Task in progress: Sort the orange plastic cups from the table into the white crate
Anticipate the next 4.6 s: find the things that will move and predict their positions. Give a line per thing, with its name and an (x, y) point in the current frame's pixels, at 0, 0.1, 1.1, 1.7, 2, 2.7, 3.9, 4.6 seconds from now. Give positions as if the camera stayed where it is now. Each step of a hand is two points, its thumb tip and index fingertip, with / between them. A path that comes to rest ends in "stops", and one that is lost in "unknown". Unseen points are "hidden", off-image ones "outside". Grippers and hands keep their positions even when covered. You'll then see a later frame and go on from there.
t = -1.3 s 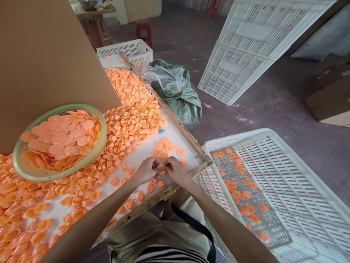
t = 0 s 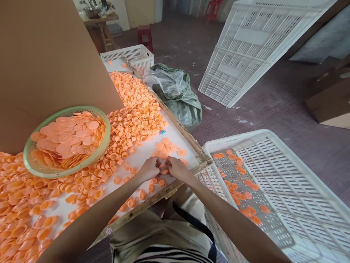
orange plastic cup with lid: (163, 167) (163, 166) (197, 158) hidden hidden hidden hidden hidden
orange plastic disc: (184, 163) (184, 163) (184, 163) (184, 163) (183, 164) (166, 171) (164, 166) (180, 163)
left hand: (162, 170)/(160, 168) (162, 170)/(160, 168) (157, 166)/(155, 160) (149, 172)/(153, 167) (161, 169)/(163, 163) (167, 170)/(164, 164) (165, 167)/(161, 166) (162, 161)/(159, 157)
right hand: (166, 166)/(166, 166) (166, 166)/(166, 167) (202, 160)/(201, 158) (236, 175)/(235, 171) (184, 165)/(185, 158) (172, 171)/(167, 163) (167, 166)/(167, 164) (186, 162)/(186, 163)

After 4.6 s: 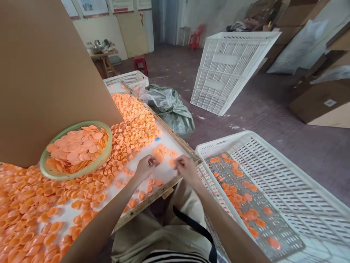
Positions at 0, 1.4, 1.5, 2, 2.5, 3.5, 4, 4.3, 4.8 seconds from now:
orange plastic disc: hidden (163, 172) (161, 170) (160, 170) (160, 169) (160, 170) (160, 169) (183, 160) hidden
left hand: (158, 163)/(155, 160) (157, 172)/(160, 172) (156, 168)/(160, 168) (159, 171)/(159, 170) (158, 169)/(159, 171) (157, 170)/(158, 170) (157, 171)/(158, 169) (158, 162)/(155, 161) (160, 165)/(159, 164)
right hand: (177, 161)/(178, 163) (164, 171)/(165, 172) (163, 171)/(164, 171) (162, 170)/(164, 170) (162, 169)/(164, 169) (165, 172)/(164, 172) (161, 170)/(163, 170) (186, 160)/(187, 161) (213, 175)/(213, 175)

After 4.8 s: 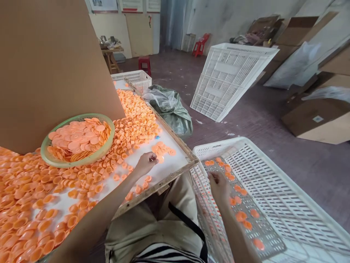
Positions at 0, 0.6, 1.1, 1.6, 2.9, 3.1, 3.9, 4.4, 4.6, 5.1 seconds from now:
orange plastic disc: hidden hidden hidden hidden hidden hidden hidden (158, 169) (155, 167) (151, 170)
left hand: (158, 161)/(157, 161) (151, 175)/(150, 174) (153, 173)/(150, 173) (149, 174)/(150, 173) (153, 173)/(152, 173) (154, 172)/(152, 173) (150, 147)/(152, 148) (153, 169)/(158, 166) (140, 170)/(141, 165) (148, 174)/(150, 172)
right hand: (208, 174)/(208, 175) (159, 174)/(157, 174) (157, 172)/(155, 172) (156, 171)/(156, 171) stops

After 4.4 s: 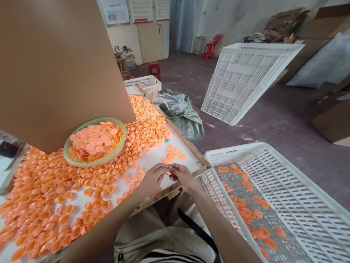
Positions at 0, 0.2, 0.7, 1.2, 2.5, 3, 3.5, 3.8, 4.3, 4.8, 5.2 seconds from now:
orange plastic disc: (168, 172) (165, 170) (161, 173) (160, 172) (167, 170) hidden hidden hidden hidden hidden hidden
orange plastic disc: hidden hidden hidden hidden hidden hidden (171, 175) (166, 177) (162, 174) stops
left hand: (163, 171)/(169, 169) (150, 172)/(151, 167) (158, 176)/(160, 174) (159, 171)/(159, 173) (162, 167)/(160, 169) (163, 159)/(163, 161) (163, 180)/(166, 174) (157, 182)/(160, 181) (161, 175)/(161, 175) stops
right hand: (169, 166)/(167, 168) (166, 169)/(166, 167) (162, 172)/(163, 172) (162, 170)/(163, 171) (170, 166)/(171, 165) (238, 195)/(241, 200) (171, 173)/(173, 174) (167, 177)/(169, 176) (165, 174)/(165, 173) stops

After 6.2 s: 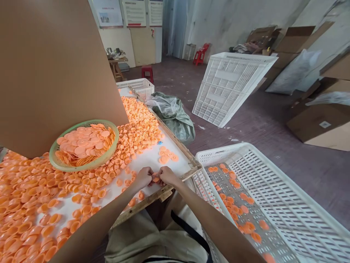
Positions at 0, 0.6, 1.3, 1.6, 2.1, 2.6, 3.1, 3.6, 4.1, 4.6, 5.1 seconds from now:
orange plastic disc: (156, 178) (156, 177) (156, 179) (192, 163) hidden hidden hidden hidden hidden hidden hidden
orange plastic disc: hidden hidden hidden hidden (164, 161) (166, 163) (160, 176) (158, 174) (158, 174) (157, 173) (225, 181)
left hand: (153, 176)/(153, 176) (153, 177)/(154, 177) (153, 178)/(153, 177) (149, 175)/(147, 171) (134, 176)/(135, 173) (150, 178)/(151, 176) (154, 178)/(159, 175) (157, 174)/(156, 175) (156, 175)/(156, 173) (157, 173)/(156, 173) (136, 188)/(136, 182)
right hand: (156, 175)/(158, 176) (158, 176)/(159, 175) (156, 178)/(158, 180) (197, 168)/(196, 167) (193, 166)/(191, 164) (169, 166)/(166, 161) (161, 176)/(161, 174) (159, 174)/(162, 174) (160, 174)/(163, 175) (160, 175)/(161, 175) (228, 179)/(232, 185)

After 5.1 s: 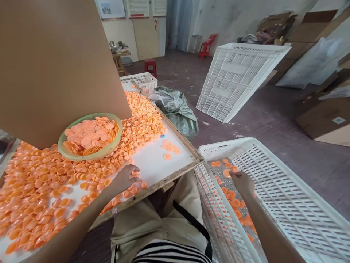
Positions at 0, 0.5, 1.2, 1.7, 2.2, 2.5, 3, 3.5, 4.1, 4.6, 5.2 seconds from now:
orange plastic disc: (167, 156) (167, 156) (159, 167) (159, 167) (158, 168) (159, 168) (158, 168) (158, 166) hidden hidden hidden
orange plastic disc: hidden hidden hidden hidden hidden hidden hidden hidden (177, 151) (178, 150) (166, 162)
left hand: (139, 177)/(139, 171) (141, 171)/(141, 170) (154, 167)/(159, 167) (157, 166)/(158, 166) (159, 165)/(159, 166) (161, 165)/(159, 165) (158, 166)/(157, 165) (157, 166)/(157, 165) (131, 162)/(131, 161) (159, 165)/(161, 163) (161, 166)/(166, 162)
right hand: (229, 171)/(233, 177) (174, 159)/(174, 155) (160, 166)/(160, 165) (159, 165)/(161, 165) (159, 165)/(162, 165) (159, 166)/(162, 165) (160, 165)/(162, 165) (159, 165)/(160, 164) (236, 181)/(238, 183) (177, 154)/(178, 148) (168, 163)/(164, 161)

